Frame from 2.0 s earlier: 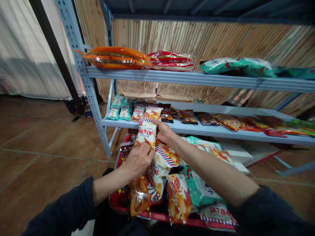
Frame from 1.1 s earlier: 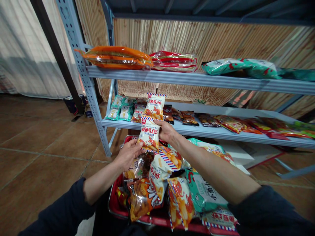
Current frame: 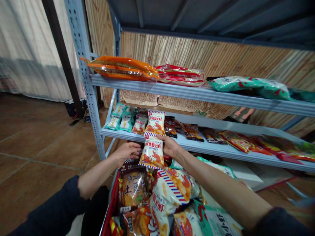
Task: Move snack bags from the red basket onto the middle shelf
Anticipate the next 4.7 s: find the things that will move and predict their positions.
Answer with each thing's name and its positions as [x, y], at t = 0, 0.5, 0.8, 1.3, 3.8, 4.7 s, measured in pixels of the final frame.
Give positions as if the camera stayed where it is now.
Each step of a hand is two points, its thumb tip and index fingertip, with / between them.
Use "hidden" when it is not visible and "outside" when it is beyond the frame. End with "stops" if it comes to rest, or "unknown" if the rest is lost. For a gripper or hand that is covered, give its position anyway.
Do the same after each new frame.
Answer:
white and red shrimp snack bag pair: [154, 143] [163, 130] [161, 128] [153, 125] [150, 118] [149, 119]
left hand: [139, 152]/[140, 147] [144, 138]/[145, 136] [146, 136]/[146, 135] [150, 136]/[149, 133] [147, 125]/[144, 119] [146, 123]/[144, 119]
right hand: [156, 137]/[152, 135] [165, 125]/[163, 121] [164, 122]/[162, 119] [155, 120]/[155, 118] [155, 110]/[154, 111] [151, 113]/[152, 110]

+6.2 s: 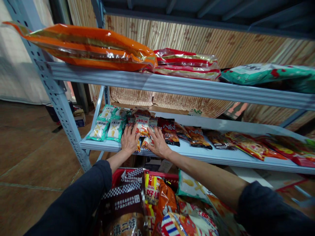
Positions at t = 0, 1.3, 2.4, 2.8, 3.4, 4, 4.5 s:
white and red shrimp snack bag pair: [142, 127] [138, 126] [134, 132] [136, 130] stops
white and red shrimp snack bag: [149, 141] [151, 145] [151, 145] [151, 145] [151, 144] [153, 140] [151, 135]
left hand: [139, 134]/[136, 125] [136, 138]/[133, 126] [131, 140]/[133, 134] [135, 141]/[138, 135] [135, 138]/[135, 129] [135, 140]/[133, 130] [138, 138]/[136, 128]
right hand: [147, 143]/[148, 129] [142, 129]/[141, 120] [142, 127]/[142, 118] [143, 125]/[142, 117] [149, 131]/[153, 121] [157, 139]/[163, 129] [155, 136]/[156, 125]

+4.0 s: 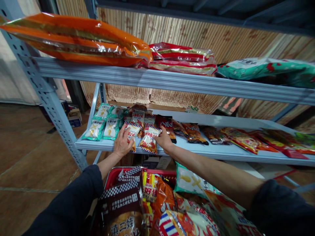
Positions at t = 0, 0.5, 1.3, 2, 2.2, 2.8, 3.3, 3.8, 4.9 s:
white and red shrimp snack bag: [150, 138] [149, 133] [148, 132] [147, 131] [147, 131] [148, 133] [159, 141] stops
left hand: [132, 138]/[130, 128] [135, 137]/[133, 126] [135, 139]/[135, 128] [136, 139]/[136, 128] [135, 139]/[136, 128] [134, 139]/[135, 129] [131, 142]/[136, 142] [164, 210]/[168, 203] unknown
right hand: [154, 136]/[160, 126] [153, 134]/[153, 123] [146, 136]/[149, 124] [146, 136]/[152, 124] [146, 137]/[150, 125] [148, 138]/[153, 125] [159, 147]/[158, 138] [191, 198]/[179, 191] unknown

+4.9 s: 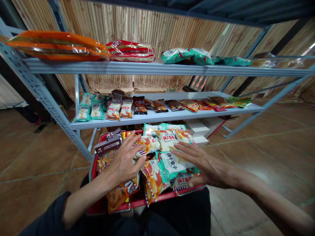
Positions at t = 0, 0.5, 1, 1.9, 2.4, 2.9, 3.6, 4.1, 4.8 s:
teal and white snack bag: [176, 163] [179, 153] [147, 125] [127, 119] [130, 118] [130, 120] [131, 120] [129, 118] [128, 122]
left hand: [143, 156]/[146, 147] [142, 148]/[146, 142] [134, 121]/[137, 124] [112, 111]/[114, 112] [114, 115]/[114, 114] [114, 115]/[114, 115] [115, 113]/[114, 114] [113, 111]/[112, 112] [119, 107]/[118, 109]
right hand: [190, 181]/[174, 152] [185, 159]/[173, 140] [146, 120]/[142, 122] [131, 124]/[132, 120] [136, 122]/[143, 122] [137, 125]/[144, 124] [139, 126]/[146, 125] [137, 125]/[144, 125] [137, 128]/[143, 126]

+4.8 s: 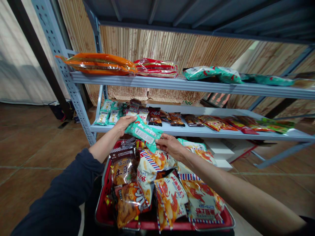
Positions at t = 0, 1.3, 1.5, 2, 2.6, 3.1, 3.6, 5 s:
teal and white snack bag: [144, 133] [145, 130] [146, 130] [145, 122] [137, 128] [139, 127] [140, 129] [142, 129]
left hand: [139, 118]/[137, 119] [136, 119]/[134, 120] [135, 120]/[133, 121] [134, 120]/[137, 125] [131, 121]/[132, 123] [134, 120]/[134, 122] [130, 117]/[132, 119] [134, 115]/[135, 118]
right hand: [154, 141]/[161, 140] [155, 138]/[162, 138] [155, 137]/[162, 137] [154, 134]/[151, 134] [149, 142]/[142, 139] [150, 135]/[151, 134] [150, 141]/[151, 138] [152, 142]/[152, 140]

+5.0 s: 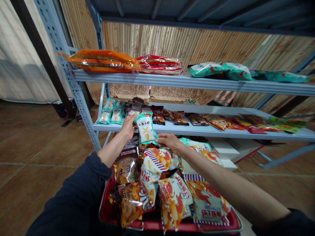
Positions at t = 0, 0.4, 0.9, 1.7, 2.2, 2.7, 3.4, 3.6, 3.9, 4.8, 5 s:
teal and white snack bag: [146, 128] [146, 127] [143, 124] [140, 123] [139, 121] [126, 114] [116, 113] stops
left hand: [137, 114]/[138, 117] [140, 124]/[141, 124] [143, 135]/[142, 129] [139, 134]/[137, 125] [137, 131]/[136, 124] [123, 122]/[121, 116] [112, 119]/[110, 115] [112, 120]/[111, 116] [113, 120]/[111, 115] [115, 120]/[111, 115] [115, 120]/[112, 115]
right hand: [156, 142]/[156, 139] [155, 140]/[155, 138] [153, 138]/[153, 136] [148, 137]/[149, 136] [139, 126]/[140, 123] [125, 116]/[126, 115] [114, 114]/[117, 115] [116, 115]/[120, 115] [117, 115]/[121, 117] [118, 116]/[122, 112] [119, 116]/[123, 113]

